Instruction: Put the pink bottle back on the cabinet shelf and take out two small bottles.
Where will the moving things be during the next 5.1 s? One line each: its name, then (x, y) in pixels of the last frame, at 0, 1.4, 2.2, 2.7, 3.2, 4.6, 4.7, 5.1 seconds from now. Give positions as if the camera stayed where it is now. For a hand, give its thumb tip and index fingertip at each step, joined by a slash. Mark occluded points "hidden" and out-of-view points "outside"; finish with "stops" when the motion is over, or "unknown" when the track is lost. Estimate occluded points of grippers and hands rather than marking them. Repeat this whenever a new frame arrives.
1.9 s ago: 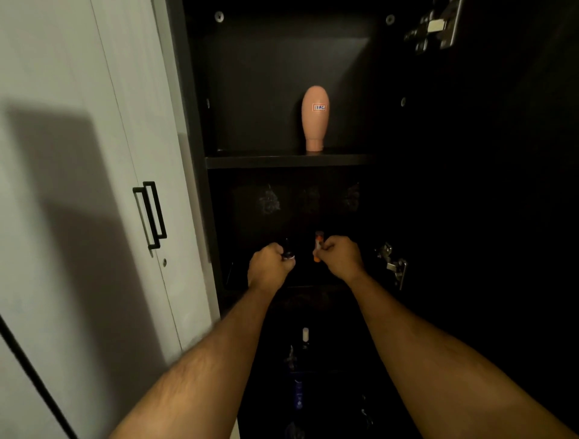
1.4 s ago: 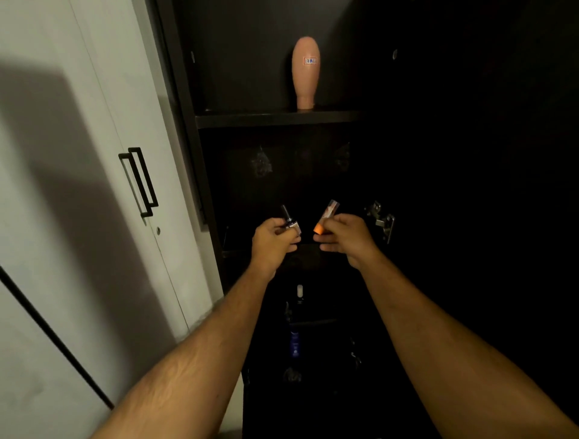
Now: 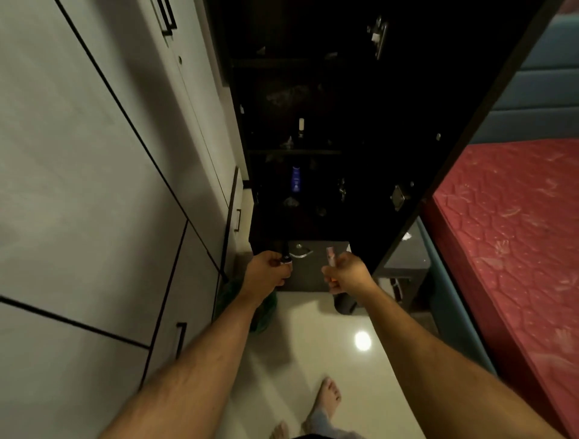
small nail polish bottle with black cap: (286, 258) (439, 265) (392, 227) (368, 242) (367, 244) (375, 237) stops
small orange tube with clear cap: (331, 260) (509, 268) (436, 224) (392, 240) (385, 237) (390, 241) stops
white tissue: (406, 236) (406, 236) (406, 236) (406, 236) (406, 236) (403, 233) (407, 231) (429, 212)
left hand: (291, 266)/(288, 265) (465, 274)/(452, 267) (409, 225)/(403, 224) (379, 238)/(374, 239) (376, 237)/(370, 240) (388, 231)/(384, 236) (399, 225)/(398, 236) (425, 208)/(426, 209)
right hand: (324, 270)/(331, 266) (501, 274)/(517, 274) (429, 227)/(441, 228) (388, 241)/(393, 241) (384, 237)/(388, 238) (411, 234)/(409, 233) (415, 233)/(412, 231) (440, 213)/(435, 208)

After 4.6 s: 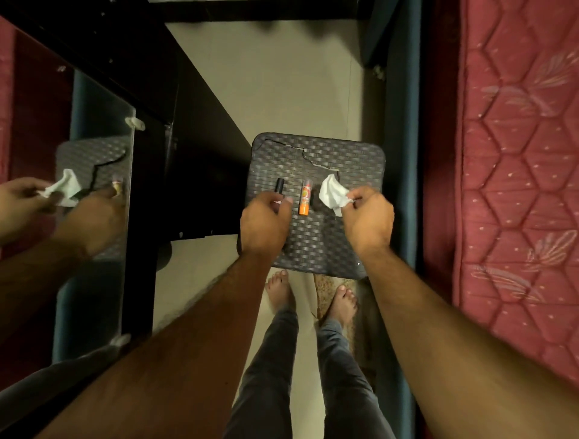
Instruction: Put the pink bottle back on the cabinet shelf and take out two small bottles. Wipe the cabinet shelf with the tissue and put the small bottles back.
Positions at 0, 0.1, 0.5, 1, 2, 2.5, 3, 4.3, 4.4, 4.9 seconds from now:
white tissue: (333, 194) (335, 197) (340, 218) outside outside outside outside hidden hidden hidden
left hand: (289, 196)/(284, 202) (305, 193)/(303, 216) (324, 216)/(333, 215) outside outside outside unknown
right hand: (349, 202)/(346, 197) (351, 207)/(348, 201) (379, 232)/(373, 207) outside outside outside unknown

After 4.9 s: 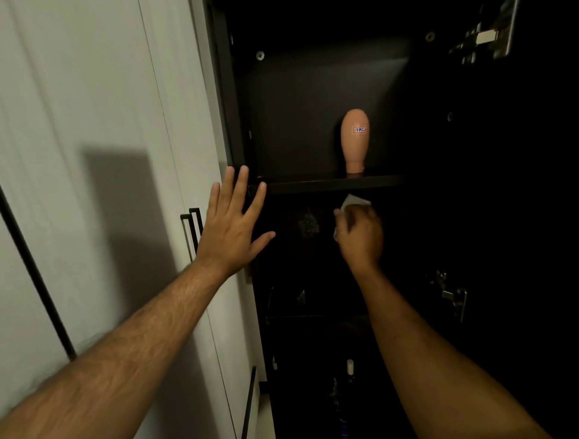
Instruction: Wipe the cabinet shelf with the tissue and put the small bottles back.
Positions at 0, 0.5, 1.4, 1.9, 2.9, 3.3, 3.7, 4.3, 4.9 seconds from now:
white tissue: (351, 207) (308, 250) (302, 229) (300, 215) (281, 203) (270, 205) (278, 258) (277, 265) (297, 256)
left hand: (272, 228)/(258, 179) (277, 227)/(265, 182) (278, 219)/(266, 179) (274, 221)/(266, 180) (259, 194)/(236, 148) (256, 192)/(236, 148) (255, 192)/(234, 147) (253, 193)/(241, 149) (250, 195)/(246, 153)
right hand: (340, 209)/(344, 217) (313, 255)/(309, 253) (298, 217)/(300, 221) (301, 225)/(297, 219) (285, 208)/(282, 201) (276, 211)/(274, 210) (275, 268)/(276, 265) (283, 270)/(281, 268) (300, 267)/(298, 257)

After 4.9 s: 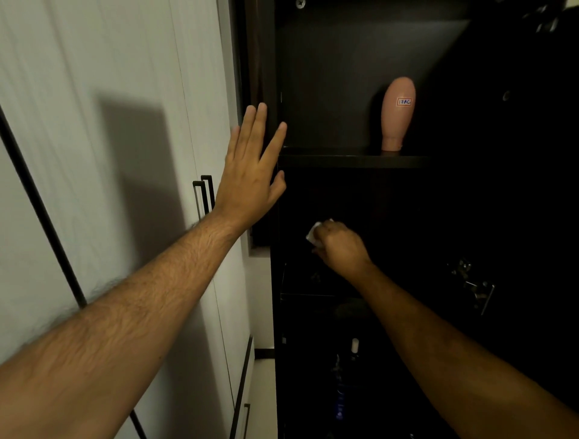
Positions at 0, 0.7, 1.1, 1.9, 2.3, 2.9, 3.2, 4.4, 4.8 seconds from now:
white tissue: (315, 234) (320, 228) (337, 215) (362, 236) (364, 236) (420, 197) (424, 180) (421, 172) (361, 173)
left hand: (277, 165)/(279, 117) (276, 164)/(281, 117) (303, 169)/(307, 123) (349, 165)/(341, 114) (349, 168)/(342, 119) (372, 167)/(365, 120) (374, 166)/(371, 119) (370, 179)/(366, 129) (373, 173)/(365, 130)
right hand: (317, 246)/(315, 235) (328, 236)/(318, 231) (342, 225)/(334, 219) (367, 243)/(361, 239) (370, 246)/(366, 242) (433, 192)/(435, 191) (415, 192)/(424, 186) (433, 181)/(424, 170) (367, 206)/(369, 173)

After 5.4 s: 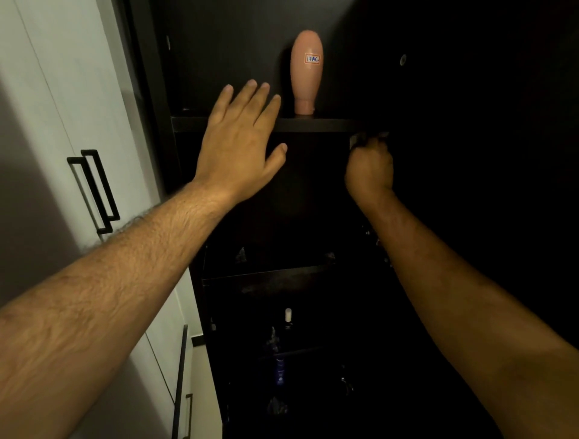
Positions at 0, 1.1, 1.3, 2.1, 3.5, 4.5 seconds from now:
white tissue: (356, 140) hidden hidden (345, 231) (321, 256) (336, 244)
left hand: (284, 140)/(271, 91) (281, 142)/(268, 94) (282, 142)/(269, 92) (282, 142)/(269, 93) (267, 147)/(257, 98) (252, 151)/(242, 108)
right hand: (366, 156)/(366, 145) (349, 237)/(350, 232) (351, 233)/(351, 227) (346, 219)/(350, 217) (315, 294)/(319, 249) (307, 261)/(331, 242)

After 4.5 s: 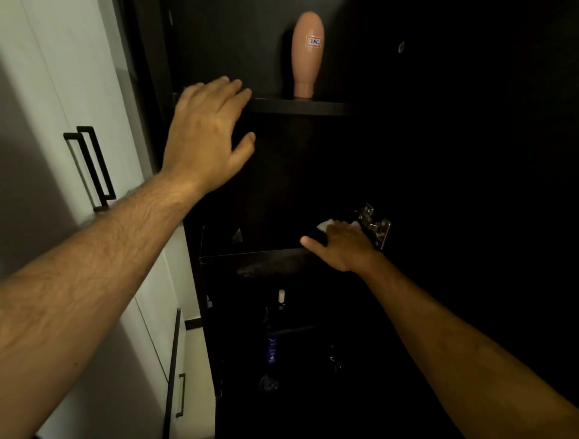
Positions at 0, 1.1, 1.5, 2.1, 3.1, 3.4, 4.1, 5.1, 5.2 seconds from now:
white tissue: (329, 225) (310, 229) (318, 229) hidden (239, 238) (268, 225) (211, 240) (206, 232) (207, 234)
left hand: (252, 129)/(242, 86) (244, 127)/(235, 78) (221, 119)/(204, 64) (209, 133)/(159, 67) (185, 132)/(159, 73) (184, 132)/(160, 74) (184, 148)/(141, 89) (194, 169)/(156, 102) (194, 168)/(156, 102)
right hand: (301, 241)/(324, 224) (312, 227)/(319, 228) (326, 228)/(327, 230) (317, 222)/(320, 226) (254, 242)/(253, 246) (273, 223)/(277, 223) (231, 244)/(214, 241) (210, 231)/(211, 230) (210, 235)/(212, 235)

